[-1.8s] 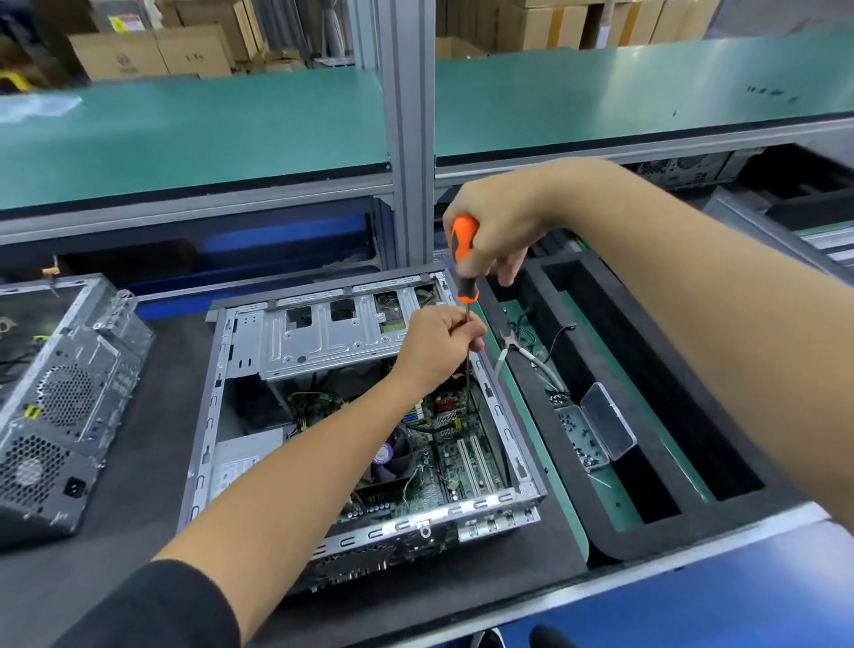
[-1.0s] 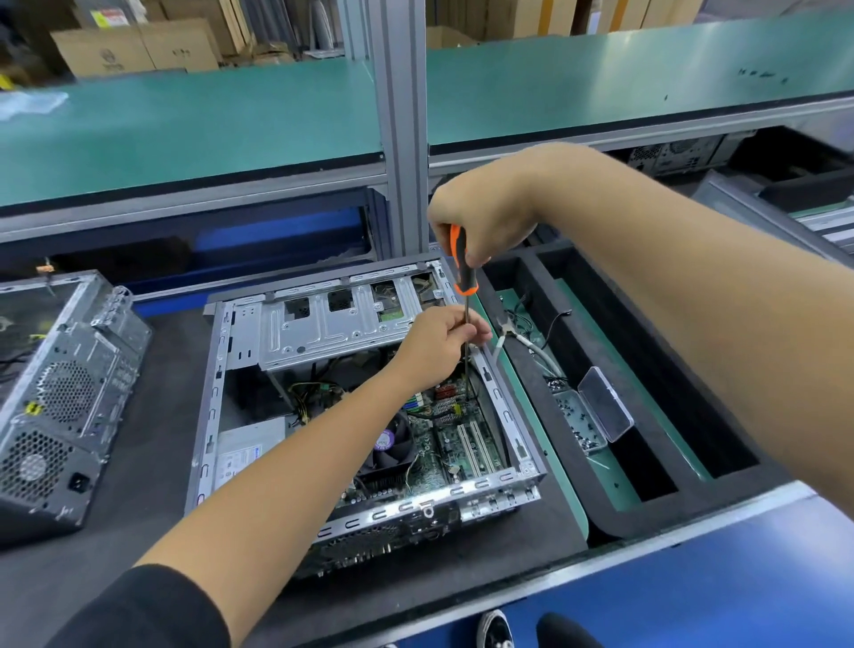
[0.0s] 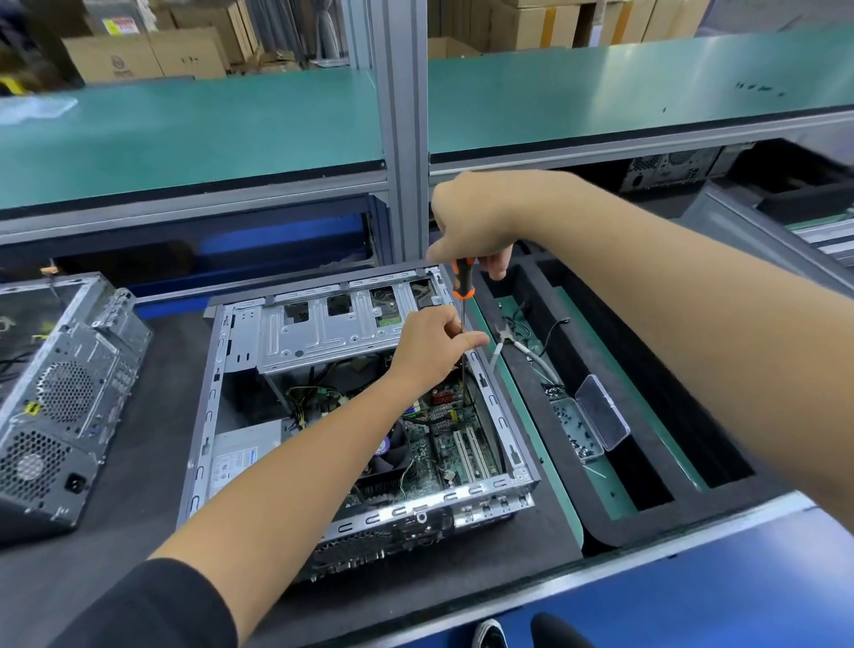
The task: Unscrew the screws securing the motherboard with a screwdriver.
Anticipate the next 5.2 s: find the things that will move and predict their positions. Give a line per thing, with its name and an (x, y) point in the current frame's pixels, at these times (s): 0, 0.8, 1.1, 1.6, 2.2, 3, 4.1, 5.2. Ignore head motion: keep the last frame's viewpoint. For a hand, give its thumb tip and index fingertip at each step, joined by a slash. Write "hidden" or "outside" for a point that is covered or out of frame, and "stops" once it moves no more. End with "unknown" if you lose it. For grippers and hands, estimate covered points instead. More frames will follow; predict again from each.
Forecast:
left hand: (488, 332)/(447, 341) (470, 324)/(479, 332) (475, 324)/(481, 332) (448, 323)/(469, 332) (461, 326)/(469, 333) (476, 324)/(445, 336) (480, 329)/(447, 341) (475, 329)/(477, 341)
right hand: (437, 246)/(471, 251) (428, 222)/(467, 227) (443, 235)/(471, 242) (436, 263)/(449, 261) (429, 250)/(459, 254) (428, 243)/(469, 250) (427, 255)/(465, 251) (433, 274)/(445, 243)

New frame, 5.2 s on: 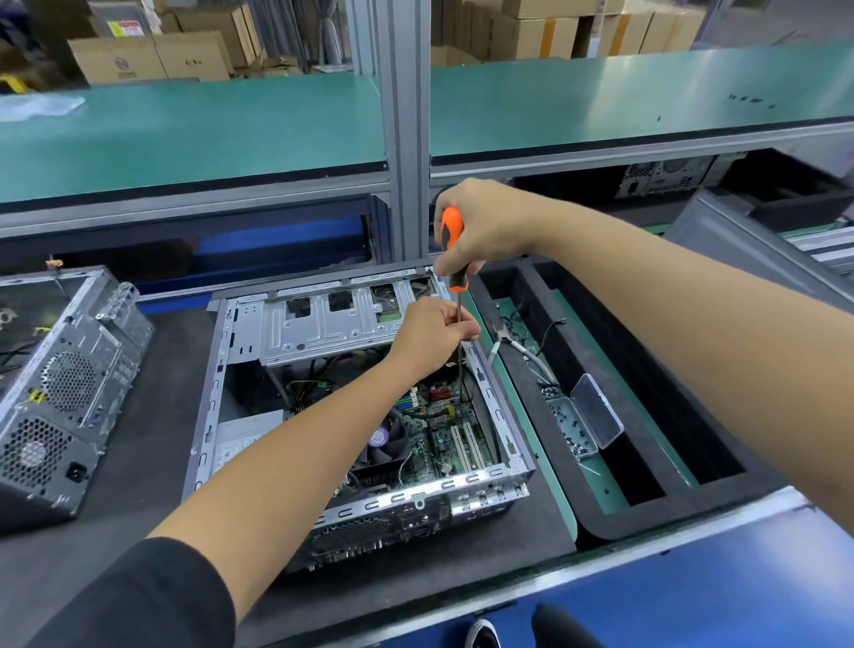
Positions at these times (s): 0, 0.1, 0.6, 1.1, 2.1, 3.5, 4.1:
long screwdriver with orange and black handle: (458, 291) (456, 289) (450, 280) (446, 248) (439, 243) (464, 302) (468, 274)
left hand: (473, 324)/(475, 335) (472, 324)/(474, 334) (467, 333)/(467, 341) (439, 375)/(426, 367) (424, 386)/(420, 387) (461, 397)/(450, 387) (455, 400)/(444, 396)
right hand: (434, 268)/(446, 239) (432, 271)/(452, 252) (431, 248)/(452, 241) (427, 198)/(444, 196) (430, 192)/(454, 187) (454, 262)/(480, 256) (464, 226)/(487, 227)

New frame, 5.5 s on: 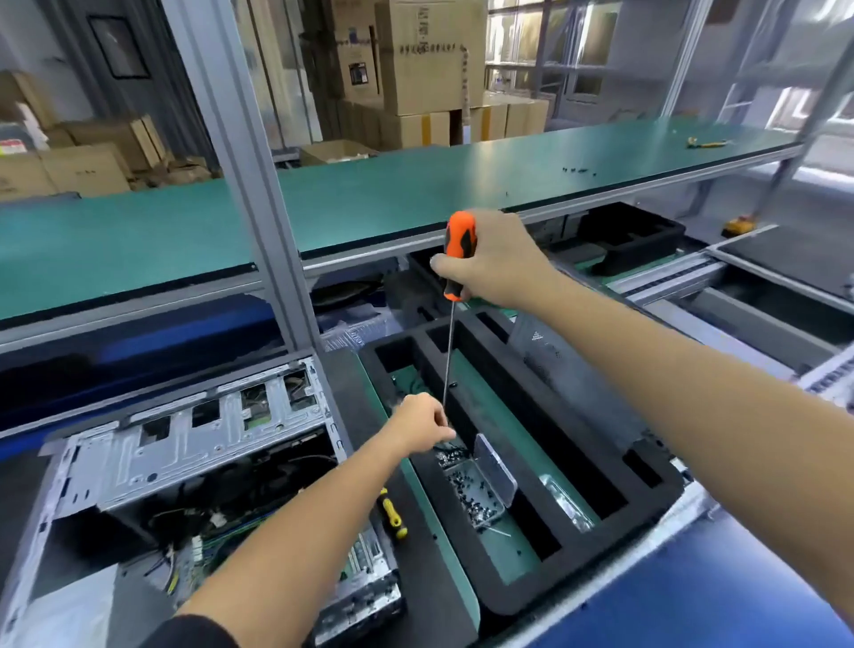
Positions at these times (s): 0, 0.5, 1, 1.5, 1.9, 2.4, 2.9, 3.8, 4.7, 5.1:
long screwdriver with orange and black handle: (452, 306) (492, 337) (386, 282) (202, 321) (144, 417) (176, 364) (339, 394) (162, 529) outside (49, 618)
open computer case with motherboard and fan: (200, 521) (200, 521) (200, 521) (200, 521) (200, 521) (200, 521) (200, 521) (200, 521) (200, 521) outside
left hand: (453, 430)/(442, 433) (473, 445)/(463, 451) (412, 414)/(402, 430) (263, 465)/(253, 483) (231, 545)/(214, 565) (259, 517)/(249, 551) (319, 424)/(329, 426) (149, 497)/(159, 494) (45, 532)/(69, 529) outside
right hand: (440, 256)/(463, 262) (481, 291)/(503, 297) (355, 221)/(379, 223) (135, 266)/(161, 256) (47, 388)/(84, 372) (188, 360)/(190, 375) (344, 378)/(344, 386) (174, 514)/(159, 521) (89, 595)/(85, 607) outside

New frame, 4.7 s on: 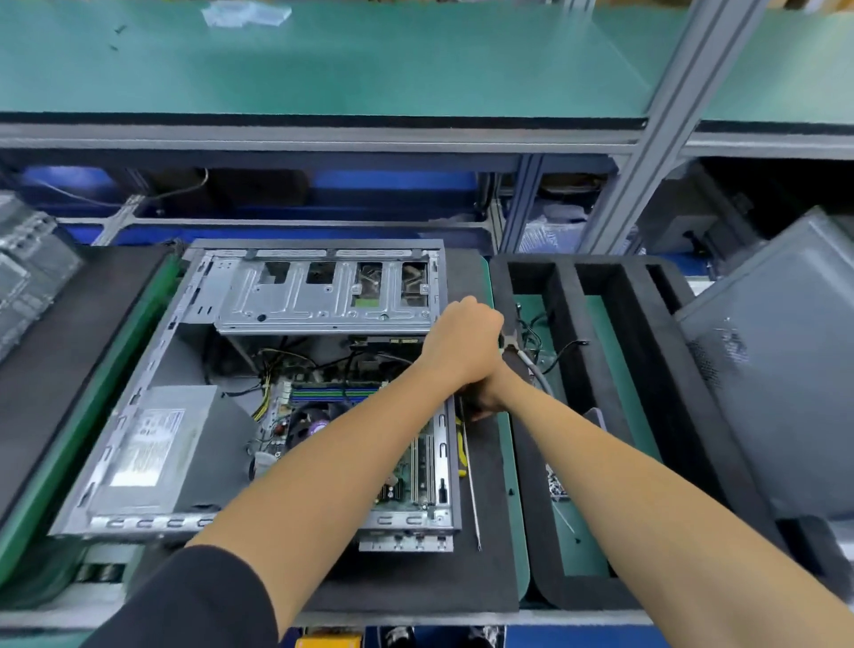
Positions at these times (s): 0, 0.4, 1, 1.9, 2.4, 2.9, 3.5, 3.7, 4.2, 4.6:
long screwdriver with orange and black handle: (464, 434) (449, 394) stops
open computer case with motherboard and fan: (287, 394) (299, 385) (330, 385) (314, 386) (309, 387) (307, 387) (298, 390) (288, 391) (318, 398) (320, 393)
left hand: (481, 330)/(490, 335) (421, 273)/(433, 278) (369, 301)/(363, 290) (263, 278)/(231, 242) (242, 270)/(197, 234) (243, 272)/(197, 236) (208, 244)/(176, 242) (187, 245)/(151, 244) (138, 302)/(130, 309) (205, 252)/(171, 246)
right hand: (470, 391)/(461, 398) (434, 295)/(449, 315) (426, 351)/(445, 314) (365, 285)/(381, 252) (360, 280)/(368, 253) (360, 292)/(364, 266) (381, 294)/(377, 282) (370, 281)/(362, 271) (353, 255)/(338, 245) (330, 272)/(337, 244)

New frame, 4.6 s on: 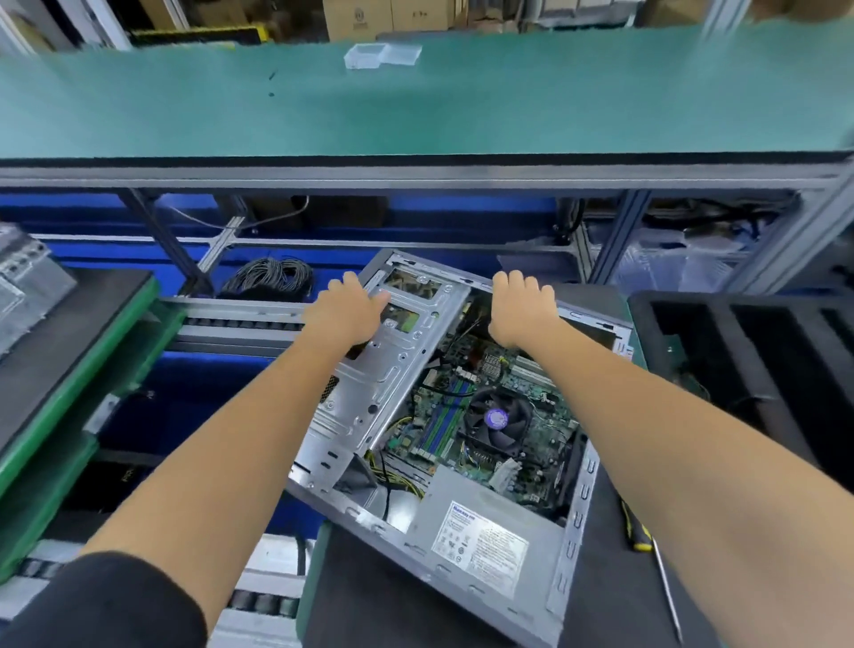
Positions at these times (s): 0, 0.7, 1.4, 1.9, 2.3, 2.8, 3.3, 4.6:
long screwdriver with orange and black handle: (635, 461) (635, 461) (635, 461) (635, 461) (635, 461) (656, 444) (676, 396) (614, 251)
open computer case with motherboard and fan: (454, 430) (451, 424) (449, 450) (454, 460) (452, 459) (446, 457) stops
left hand: (381, 292)/(344, 283) (475, 270)/(452, 268) (421, 291)/(394, 305) (427, 296)/(401, 308) (544, 302)/(537, 292) (611, 341)/(600, 358) (585, 305)/(588, 301) (560, 363)/(554, 364)
right hand: (494, 313)/(501, 284) (537, 351)/(565, 281) (518, 344)/(506, 278) (536, 337)/(517, 294) (619, 331)/(610, 324) (612, 368)/(620, 363) (620, 332)/(636, 319) (584, 196)/(617, 191)

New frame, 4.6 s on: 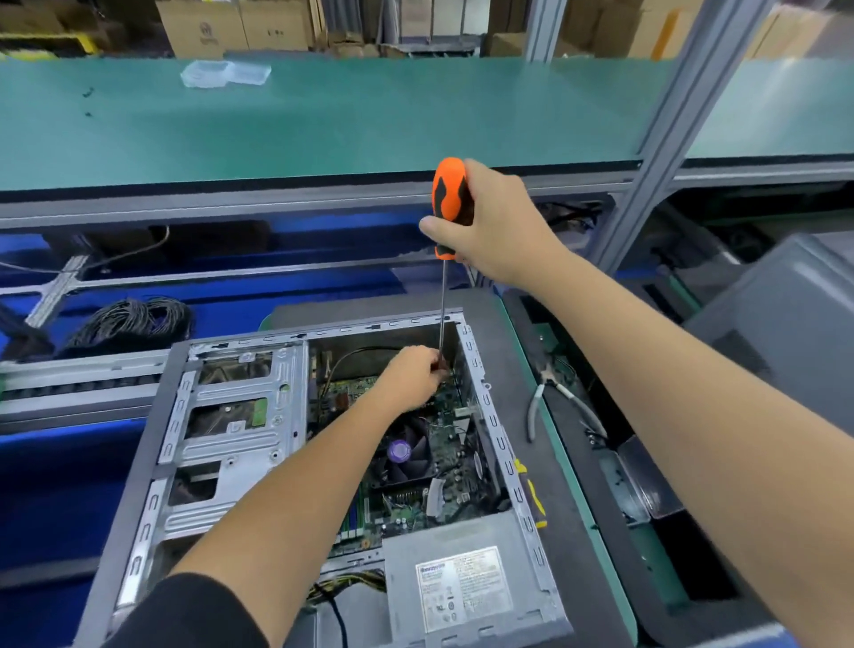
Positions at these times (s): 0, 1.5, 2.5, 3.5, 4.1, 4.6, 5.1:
long screwdriver with orange and black handle: (444, 265) (469, 286) (458, 308) (470, 416) (473, 396) (483, 383) (497, 392)
left hand: (444, 369)/(440, 371) (440, 408)/(442, 413) (443, 436)/(429, 420) (467, 504)/(465, 499) (457, 492)/(444, 477) (471, 505)/(444, 496) (477, 502)/(466, 498)
right hand: (423, 214)/(452, 207) (447, 240)/(470, 232) (419, 215)/(453, 204) (442, 391)/(449, 384) (461, 379)/(463, 379) (468, 367)/(479, 362) (486, 377)/(493, 375)

